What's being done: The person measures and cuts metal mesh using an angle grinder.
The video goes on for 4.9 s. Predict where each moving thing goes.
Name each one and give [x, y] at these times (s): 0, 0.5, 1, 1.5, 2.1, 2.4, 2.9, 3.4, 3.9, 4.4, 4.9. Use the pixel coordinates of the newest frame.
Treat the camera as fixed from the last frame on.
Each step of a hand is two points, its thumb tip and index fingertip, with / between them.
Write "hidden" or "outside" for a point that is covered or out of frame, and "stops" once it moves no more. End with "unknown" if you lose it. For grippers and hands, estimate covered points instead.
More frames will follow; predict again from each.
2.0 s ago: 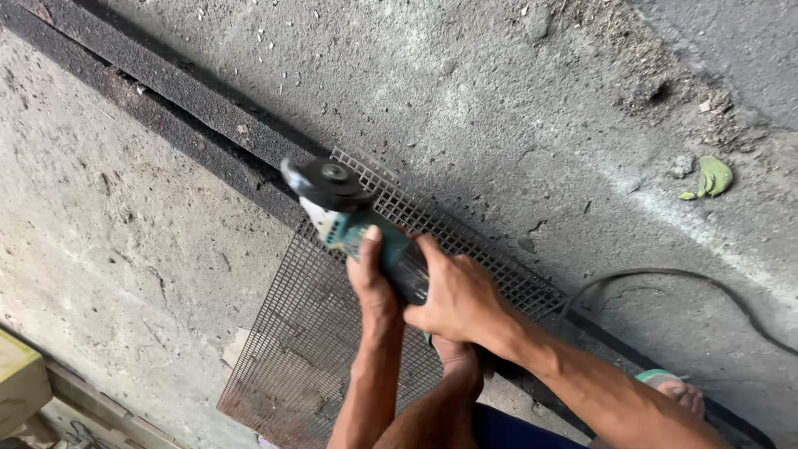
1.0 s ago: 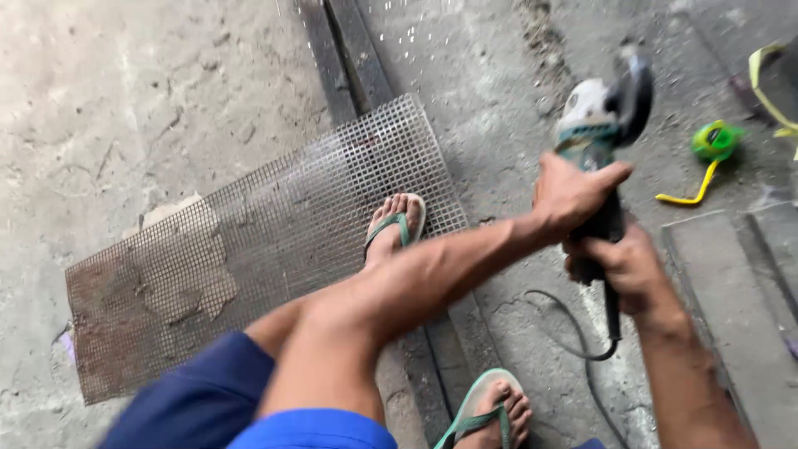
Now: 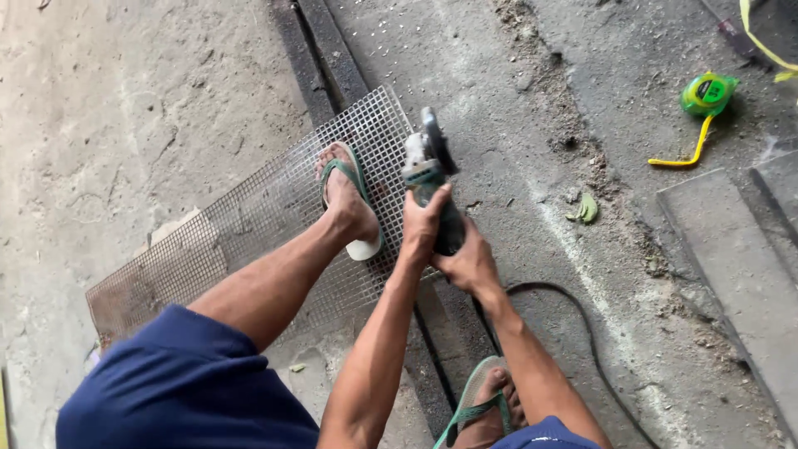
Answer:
teal angle grinder: [431, 191] [406, 197] [409, 197] [410, 211] [411, 210] [414, 205] stops
left hand: [455, 186]/[436, 191] [413, 188]/[407, 198] [421, 190]/[411, 201] [391, 193]/[414, 211] [391, 191]/[352, 165] [404, 183]/[402, 183] [384, 185]/[424, 212] [389, 185]/[424, 212] stops
right hand: [424, 257]/[444, 225] [411, 254]/[425, 228] [411, 255]/[426, 234] [399, 267]/[422, 247] [404, 260]/[420, 242] [403, 256]/[419, 241] stops

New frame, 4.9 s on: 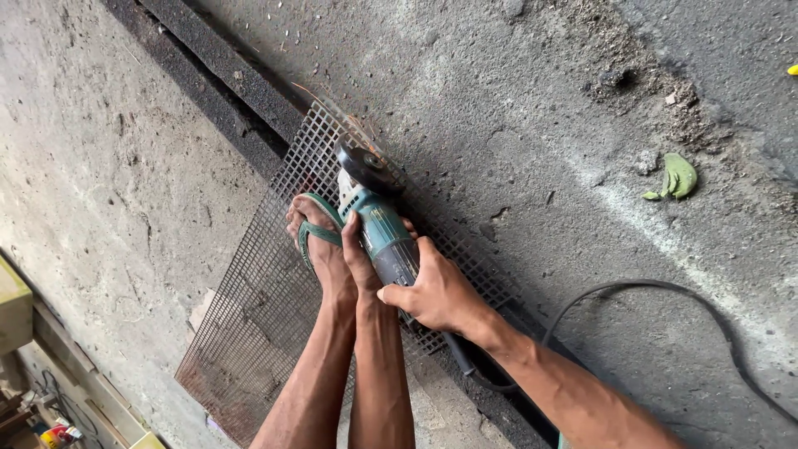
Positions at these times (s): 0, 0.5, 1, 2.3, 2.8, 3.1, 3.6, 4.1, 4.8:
teal angle grinder: [382, 226] [383, 225] [386, 226] [393, 234] [396, 239] [397, 241] [404, 245] [403, 248] [408, 253]
left hand: [344, 210]/[396, 219] [348, 211]/[394, 218] [350, 211]/[397, 219] [355, 224]/[404, 226] [358, 221]/[306, 195] [359, 231]/[410, 232] [365, 223]/[307, 196] [367, 235]/[416, 240] [382, 244]/[345, 213]
right hand: [374, 295]/[400, 258] [378, 295]/[399, 260] [382, 299]/[403, 262] [392, 307]/[410, 269] [396, 312]/[413, 275] [396, 314]/[414, 276] [402, 317]/[421, 280] [403, 320]/[419, 285] [409, 326]/[425, 292]

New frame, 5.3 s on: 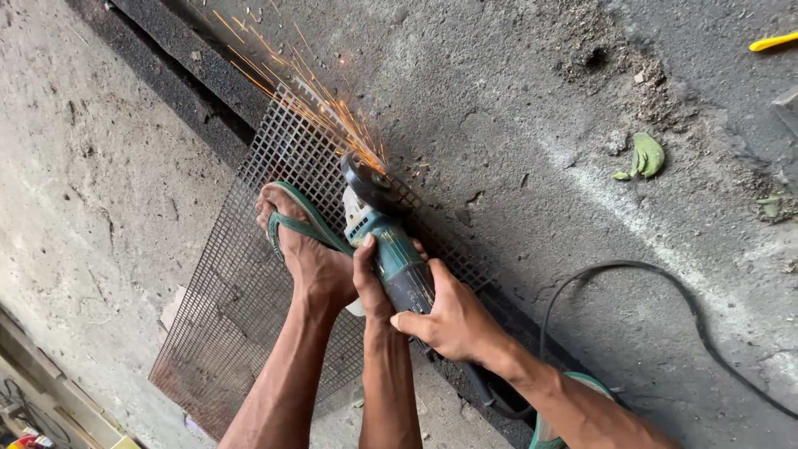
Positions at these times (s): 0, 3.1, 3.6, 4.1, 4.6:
teal angle grinder: [393, 249] [419, 258] [419, 260] stops
left hand: [361, 234]/[408, 240] [381, 222]/[269, 175] [370, 219]/[267, 176] [367, 223]/[264, 179] [356, 210]/[267, 175]
right hand: [395, 320]/[410, 285] [428, 329]/[441, 299] [428, 331]/[441, 299] stops

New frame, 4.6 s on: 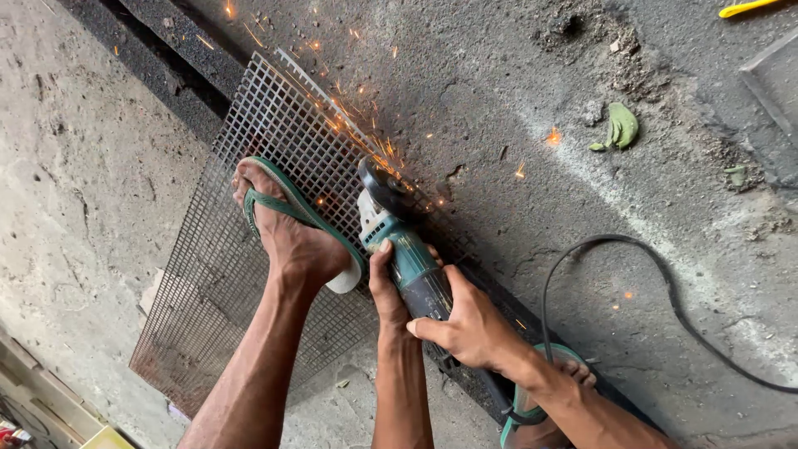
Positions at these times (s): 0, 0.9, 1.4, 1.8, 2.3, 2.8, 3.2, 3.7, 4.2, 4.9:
teal angle grinder: [409, 256] [414, 261] [418, 263] [417, 262] [421, 264] [423, 264] [424, 267] [427, 270] stops
left hand: [340, 199]/[245, 161] [336, 202]/[245, 157] [330, 199]/[244, 157] [320, 202]/[241, 154] [325, 198]/[243, 152] [324, 205]/[245, 153] [319, 204]/[238, 152] [311, 192]/[241, 148] [321, 195]/[236, 149] [324, 197]/[239, 152]
right hand: [417, 327]/[429, 294] [422, 330]/[433, 297] [425, 331]/[434, 298] [425, 331]/[434, 298] [427, 333]/[438, 301] [428, 333]/[438, 300] [430, 338]/[440, 304] [432, 340]/[440, 302] [435, 338]/[444, 303] [440, 342]/[447, 304]

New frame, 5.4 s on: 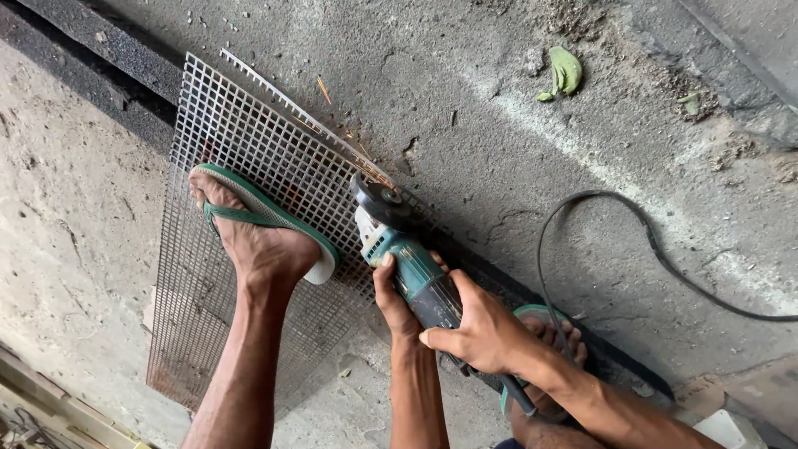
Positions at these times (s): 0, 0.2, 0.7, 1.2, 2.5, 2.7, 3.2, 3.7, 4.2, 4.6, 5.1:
teal angle grinder: [415, 268] [419, 268] [424, 271] [427, 273] [433, 274] [434, 274] [432, 272] [438, 277] [442, 280] stops
right hand: [430, 337]/[436, 300] [433, 338]/[438, 301] [438, 342]/[443, 301] [442, 344]/[445, 303] [447, 345]/[451, 303] [447, 345]/[450, 302] [446, 343]/[449, 297] [452, 349]/[456, 305] [456, 350]/[463, 312] stops

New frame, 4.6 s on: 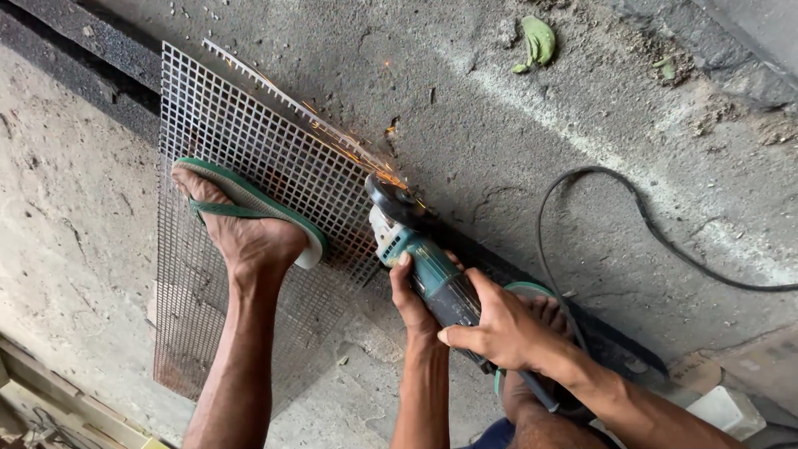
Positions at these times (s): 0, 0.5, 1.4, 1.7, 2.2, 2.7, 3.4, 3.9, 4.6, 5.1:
teal angle grinder: [433, 267] [435, 268] [436, 270] [437, 277] [457, 230] [529, 183] [465, 272] [503, 247] [604, 235] [548, 266]
metal mesh sheet: [229, 251] [229, 251] [229, 251] [229, 251] [229, 251] [229, 251] [229, 251] [229, 251] [324, 320] [333, 302]
left hand: [277, 194]/[185, 169] [272, 196]/[183, 171] [270, 207]/[190, 165] [275, 201]/[191, 166] [288, 217]/[244, 196] [179, 224]/[220, 202] [252, 211]/[257, 212] [235, 239]/[272, 226] [412, 301]/[397, 269] [409, 260]/[392, 234]
right hand: [450, 336]/[455, 298] [453, 338]/[459, 301] [455, 342]/[459, 303] [456, 346]/[459, 310] [479, 306]/[475, 247] [657, 252]/[633, 198] [531, 332]/[510, 280] [562, 293]/[545, 237] [603, 287]/[626, 257] [553, 310]/[561, 281]

